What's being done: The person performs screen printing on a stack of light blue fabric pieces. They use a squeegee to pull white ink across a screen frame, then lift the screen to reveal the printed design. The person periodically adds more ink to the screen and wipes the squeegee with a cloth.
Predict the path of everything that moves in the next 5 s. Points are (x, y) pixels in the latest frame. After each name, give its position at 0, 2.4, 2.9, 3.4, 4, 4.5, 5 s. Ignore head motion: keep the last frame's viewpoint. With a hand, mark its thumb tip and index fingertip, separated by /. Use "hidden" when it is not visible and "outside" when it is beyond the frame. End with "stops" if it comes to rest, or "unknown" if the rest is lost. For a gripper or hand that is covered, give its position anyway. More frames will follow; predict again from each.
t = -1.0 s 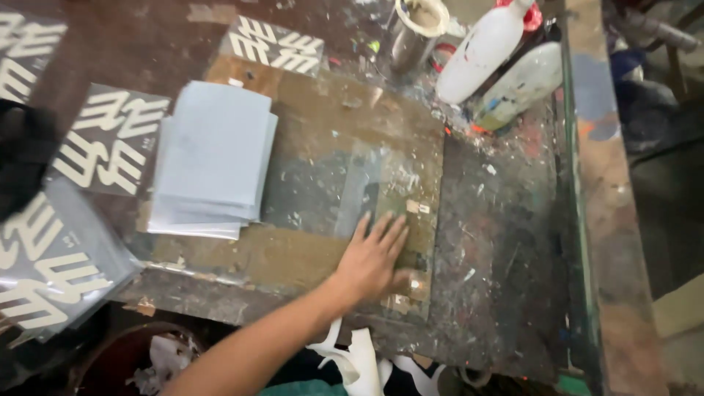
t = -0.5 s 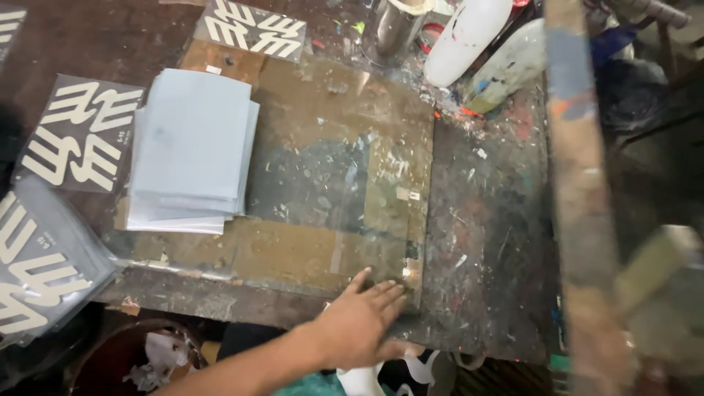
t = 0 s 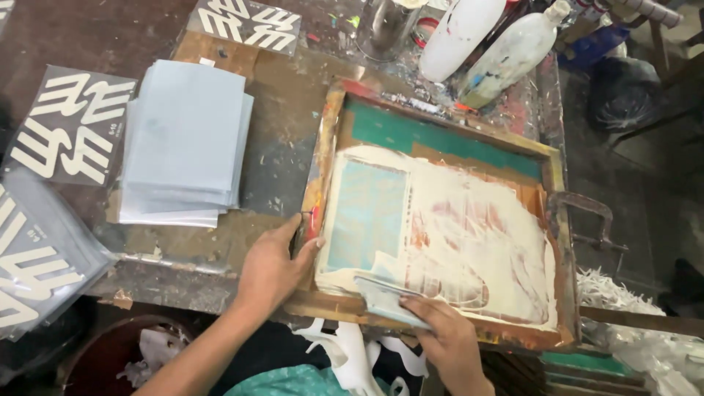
metal-handled squeegee: (393, 299) hidden hidden hidden (374, 239) (356, 267) (404, 286)
clear plastic print sheet: hidden (229, 155) (378, 169) (368, 202) hidden hidden hidden
left hand: (318, 241)/(296, 215) (224, 220)/(232, 178) (410, 260)/(402, 207) (384, 273)/(387, 222) (336, 208)/(323, 188) (330, 300)/(337, 269) (309, 251)/(297, 217)

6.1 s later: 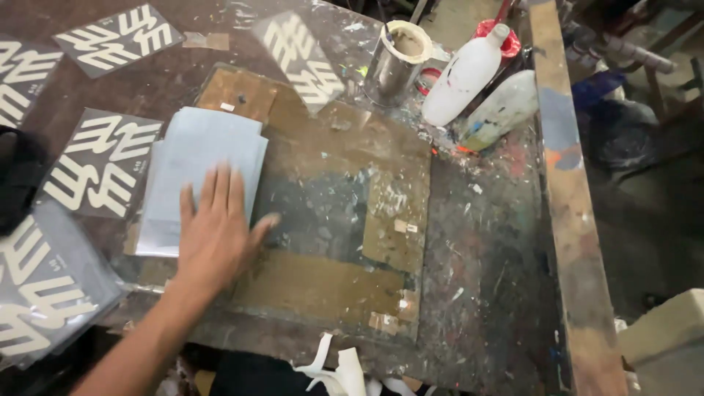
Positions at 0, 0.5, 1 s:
wooden screen printing frame: (572, 198) (580, 214) (594, 241)
clear plastic print sheet: hidden (340, 237) (379, 258)
left hand: (272, 218)/(232, 172) (377, 326)/(371, 268) (408, 388)/(408, 318)

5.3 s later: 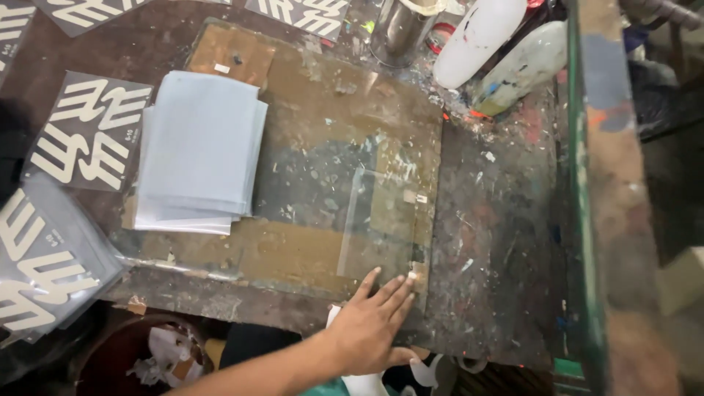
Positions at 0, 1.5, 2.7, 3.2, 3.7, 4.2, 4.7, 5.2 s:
wooden screen printing frame: (611, 198) (445, 227) hidden hidden (456, 234) (460, 224) (436, 233) (436, 233)
metal-handled squeegee: hidden (361, 312) hidden hidden (549, 324) (572, 306) (590, 306) (590, 264)
metal can of white ink: (405, 27) (405, 27) (405, 27) (405, 27) (405, 27) (405, 27) (405, 27) (422, 5)
clear plastic print sheet: (380, 225) hidden (275, 97) outside stops
left hand: (414, 360)/(409, 292) (337, 337)/(337, 290) (225, 111)/(216, 111) (228, 48)/(213, 48) (324, 259)/(316, 240) (328, 265)/(308, 232) (371, 188)/(353, 147) (425, 46)/outside
right hand: (669, 372)/(673, 342) (401, 342)/(380, 310) unknown

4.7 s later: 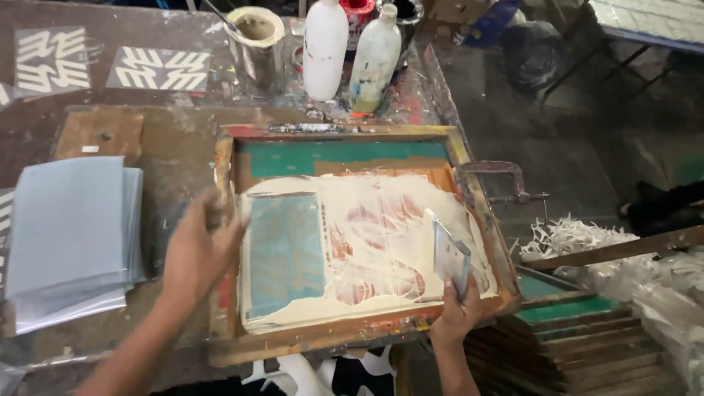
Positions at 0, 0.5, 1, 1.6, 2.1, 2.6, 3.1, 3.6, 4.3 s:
metal-handled squeegee: (451, 256) (464, 223) (455, 182) (440, 197) stops
metal can of white ink: (256, 47) (261, 45) (249, 41) (378, 187) (455, 247) (484, 237) (501, 249) (516, 230) (497, 209)
blue-handled ink spatula: (223, 18) (223, 18) (254, 50) (338, 138) (447, 195) (413, 318) (443, 337) (437, 347) (416, 270)
left hand: (245, 223)/(216, 191) (273, 77)/(220, 22) (273, 64)/(228, 21) (336, 247)/(361, 159) (360, 286)/(325, 161) (416, 323)/(438, 313) (423, 329)/(465, 318) (440, 327)/(461, 319) (422, 286)/(435, 259)
right hand: (449, 281)/(455, 268) (479, 254)/(487, 245) (484, 212)/(480, 209) (431, 223)/(417, 208) (454, 238)/(454, 212) (459, 246)/(464, 214) (461, 244)/(462, 215) (520, 216)/(487, 199) (558, 199)/(526, 197)

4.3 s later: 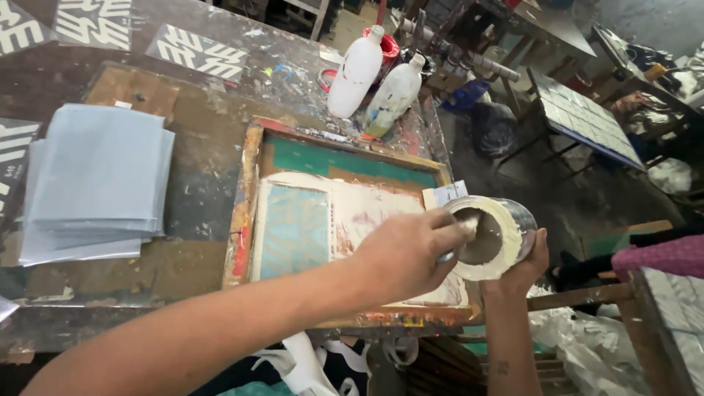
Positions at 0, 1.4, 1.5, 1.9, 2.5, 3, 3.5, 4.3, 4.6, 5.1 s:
metal can of white ink: (489, 236) (524, 232) (525, 232) (510, 240) (499, 241) (495, 241) (486, 232) stops
blue-handled ink spatula: (460, 236) (492, 208) (474, 219) (381, 245) (393, 256) (423, 265) (409, 265) (363, 293) (376, 267) (420, 263)
left hand: (454, 257)/(468, 237) (435, 236)/(470, 220) (425, 249)/(455, 233) (358, 255)/(371, 244) (363, 277)/(382, 256) (388, 289)/(409, 269) (377, 284)/(392, 266) (317, 331)/(348, 312) (331, 299)/(361, 276) (387, 278)/(400, 260)
right hand: (547, 230)/(522, 224) (589, 247)/(569, 229) (591, 249)/(570, 230) (573, 245)/(554, 233) (560, 249)/(542, 234) (553, 248)/(539, 238) (544, 240)/(528, 229) stops

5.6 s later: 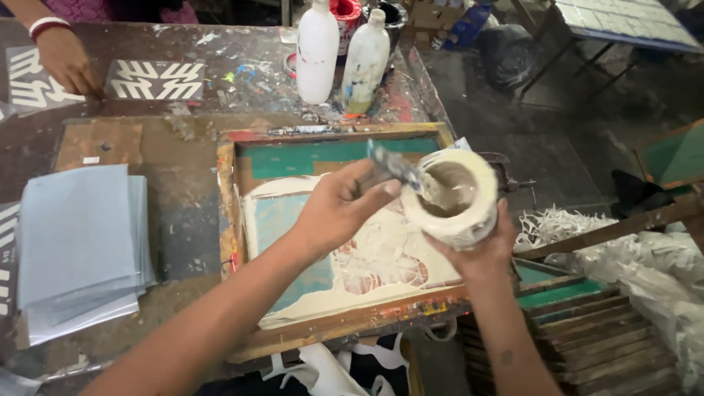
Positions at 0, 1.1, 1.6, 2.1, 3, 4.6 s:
metal can of white ink: (453, 200) (367, 172) (364, 178) (362, 204) (351, 229) (272, 62)
blue-handled ink spatula: (409, 176) (316, 147) (309, 178) (310, 205) (290, 237) (218, 32)
left hand: (391, 187)/(398, 174) (367, 223)/(317, 114) (353, 236)/(292, 122) (336, 262)/(313, 161) (302, 267)/(337, 219) (272, 77)/(236, 36)
right hand: (506, 196)/(462, 177) (400, 200)/(368, 192) (400, 207)/(366, 199) (379, 218)/(354, 205) (393, 206)/(357, 190) (303, 93)/(289, 91)

